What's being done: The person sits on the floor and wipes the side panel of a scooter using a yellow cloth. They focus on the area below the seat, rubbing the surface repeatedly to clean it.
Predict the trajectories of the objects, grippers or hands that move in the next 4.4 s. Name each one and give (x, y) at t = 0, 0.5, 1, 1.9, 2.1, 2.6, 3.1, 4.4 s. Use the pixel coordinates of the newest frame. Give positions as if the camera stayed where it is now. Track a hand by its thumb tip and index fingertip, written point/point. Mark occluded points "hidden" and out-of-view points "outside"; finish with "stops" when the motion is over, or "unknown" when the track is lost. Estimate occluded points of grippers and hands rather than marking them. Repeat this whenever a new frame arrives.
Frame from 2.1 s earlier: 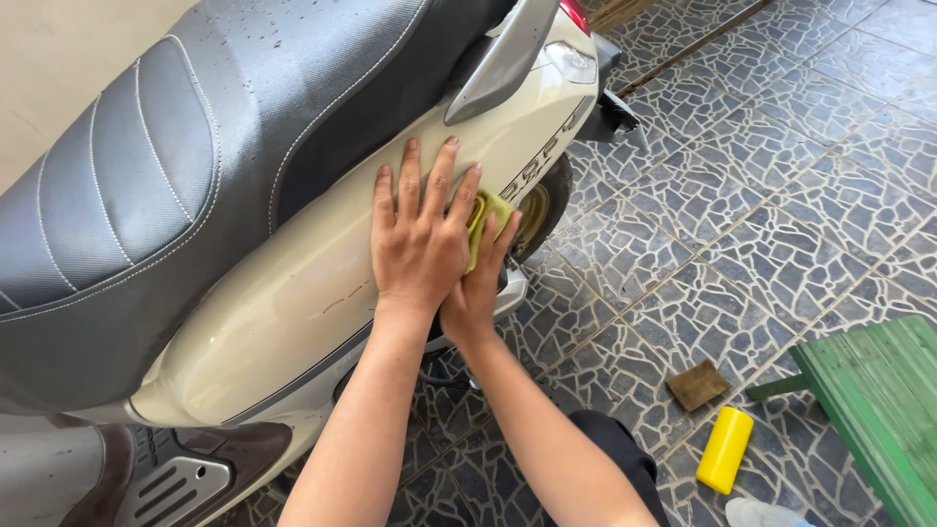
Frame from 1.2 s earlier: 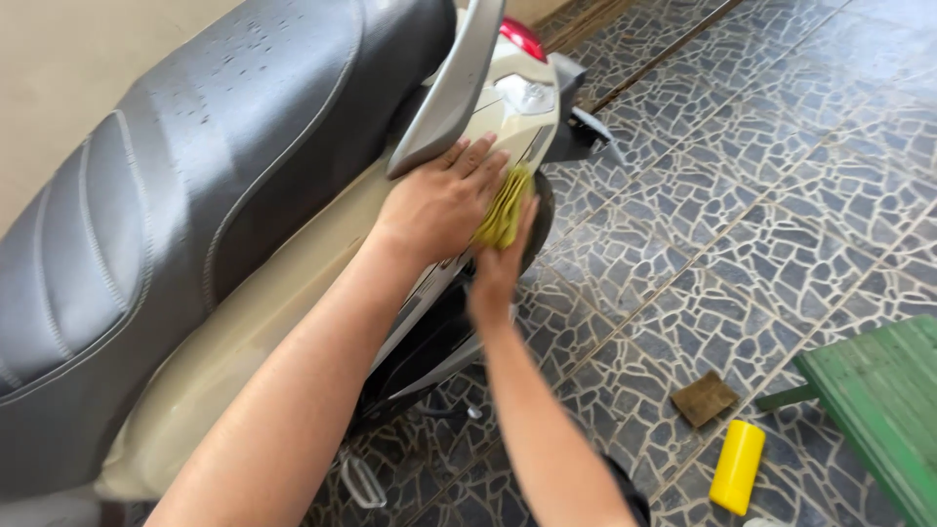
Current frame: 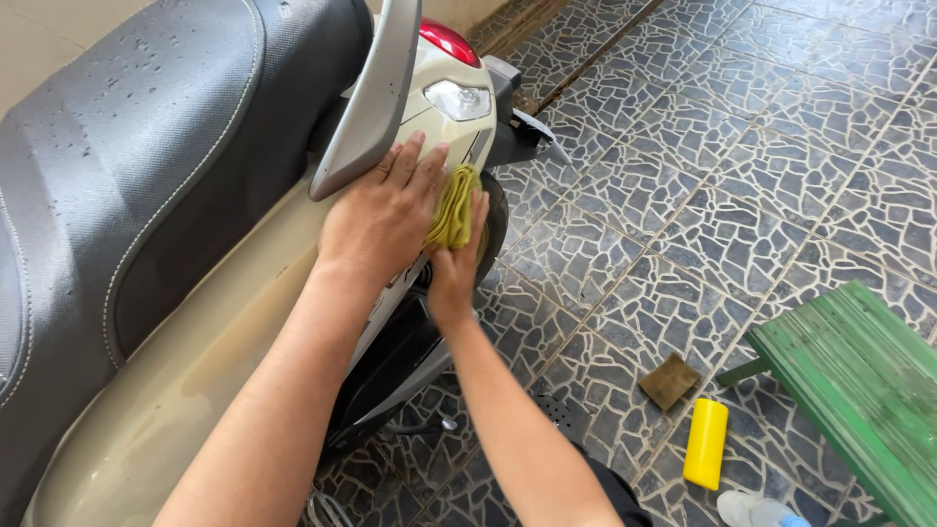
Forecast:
yellow cloth: (455, 208) (469, 196) (473, 188) (468, 179) (474, 182) (478, 187) (468, 178) (486, 154)
left hand: (427, 199)/(439, 162) (445, 210)/(442, 162) (431, 193)/(443, 158) (432, 196)/(444, 157) (433, 194)/(445, 159) (431, 193)/(444, 160) (427, 197)/(442, 162) (437, 196)/(441, 142)
right hand: (432, 241)/(482, 184) (444, 224)/(484, 177) (449, 220)/(496, 171) (448, 219)/(491, 160) (449, 213)/(496, 164) (454, 213)/(501, 167) (452, 218)/(495, 156) (475, 199)/(503, 122)

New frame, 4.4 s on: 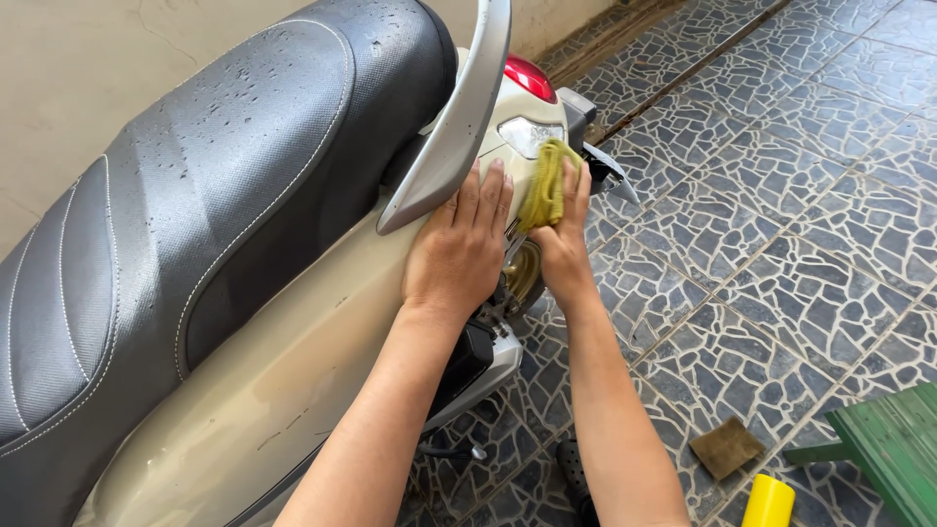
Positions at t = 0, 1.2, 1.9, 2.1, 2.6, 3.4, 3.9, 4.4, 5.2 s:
yellow cloth: (548, 184) (540, 176) (545, 175) (510, 192) (498, 194) (503, 199) (493, 210) (498, 211) (510, 217)
left hand: (496, 224)/(505, 171) (499, 226)/(505, 173) (492, 227)/(498, 180) (480, 253)/(486, 205) (448, 274)/(464, 225) (451, 279)/(461, 225) (451, 278)/(458, 228) (448, 279)/(446, 232) (421, 312)/(413, 244)
right hand: (532, 229)/(567, 154) (516, 196)/(550, 139) (523, 208)/(557, 146) (498, 240)/(501, 163) (488, 230)/(482, 155) (495, 243)/(493, 169) (486, 250)/(482, 175) (486, 256)/(488, 179) (487, 257)/(519, 189)

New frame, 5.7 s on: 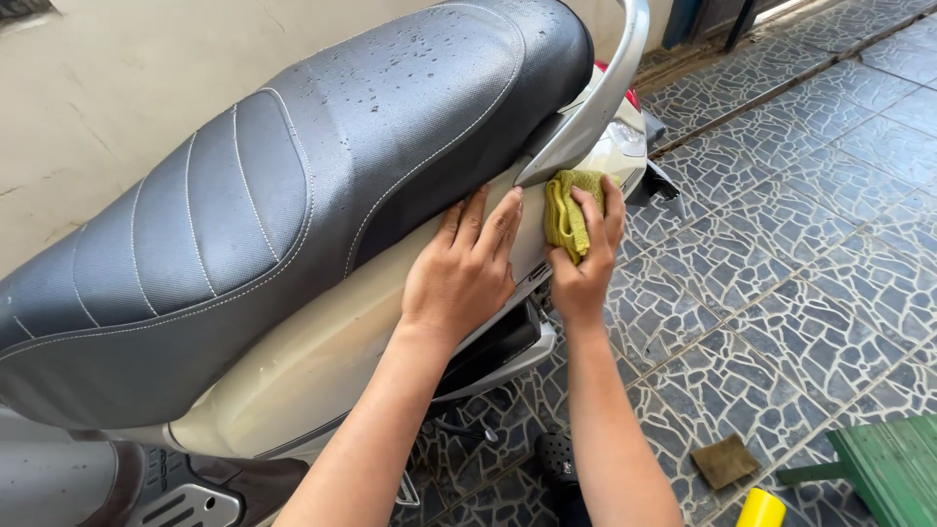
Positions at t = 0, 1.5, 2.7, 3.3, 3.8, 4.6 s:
yellow cloth: (572, 211) (548, 216) (568, 214) (532, 226) (448, 256) (453, 242)
left hand: (503, 254)/(515, 196) (510, 260)/(518, 204) (508, 258)/(519, 206) (484, 285)/(499, 234) (432, 310)/(410, 258) (416, 312)/(397, 259)
right hand: (554, 243)/(572, 185) (524, 254)/(538, 198) (540, 250)/(566, 188) (518, 269)/(514, 211) (452, 304)/(428, 245) (459, 278)/(442, 225)

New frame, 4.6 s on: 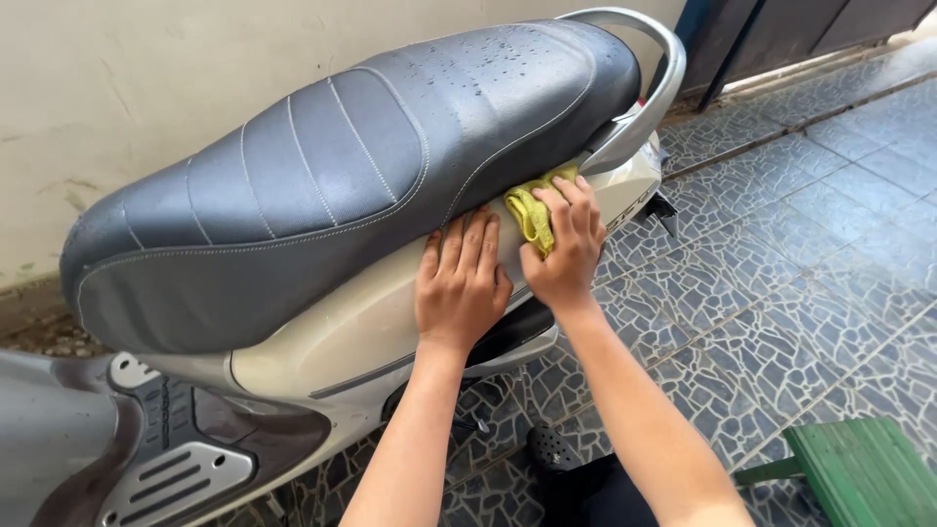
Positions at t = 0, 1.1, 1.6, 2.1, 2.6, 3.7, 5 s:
yellow cloth: (536, 208) (536, 210) (542, 201) (543, 204) (537, 203) (523, 217) (519, 219)
right hand: (532, 243)/(532, 190) (543, 239)/(532, 194) (545, 233)/(538, 183) (538, 234)/(537, 182) (521, 234)/(531, 185) (497, 243)/(512, 203) (496, 232)/(509, 202)

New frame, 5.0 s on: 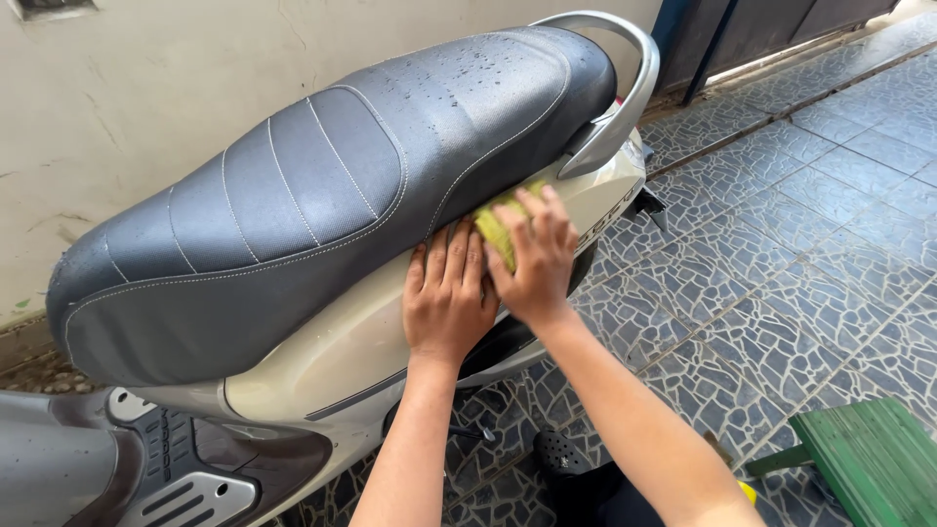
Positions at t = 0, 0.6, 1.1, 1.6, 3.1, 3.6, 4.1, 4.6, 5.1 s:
yellow cloth: (505, 225) (512, 224) (517, 214) (524, 203) (502, 223) (513, 216) (522, 208) (517, 209) (506, 221)
right hand: (482, 239)/(494, 209) (492, 247)/(501, 207) (501, 227)/(512, 193) (504, 219)/(518, 185) (485, 242)/(496, 209) (499, 231)/(507, 198) (505, 223)/(519, 189) (500, 220)/(517, 196) (487, 241)/(503, 206)

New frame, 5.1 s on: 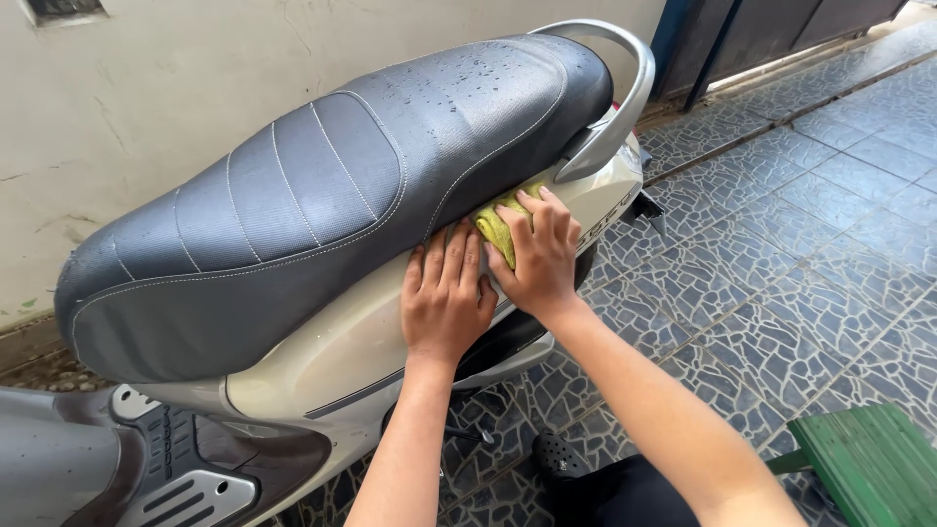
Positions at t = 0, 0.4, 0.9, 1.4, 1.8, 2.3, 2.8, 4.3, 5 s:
yellow cloth: (504, 225) (503, 224) (505, 226) (522, 212) (519, 215) (521, 210) (513, 217) (459, 263) (438, 274)
left hand: (481, 275)/(475, 227) (482, 278)/(474, 229) (483, 280)/(473, 230) (484, 278)/(476, 230) (482, 279)/(474, 228) (478, 283)/(478, 229) (415, 326)/(404, 274) stops
right hand: (484, 245)/(500, 210) (481, 251)/(499, 211) (488, 250)/(500, 210) (502, 239)/(519, 190) (500, 242)/(515, 192) (501, 228)/(516, 192) (494, 237)/(511, 195) (451, 280)/(458, 251) (429, 298)/(430, 262)

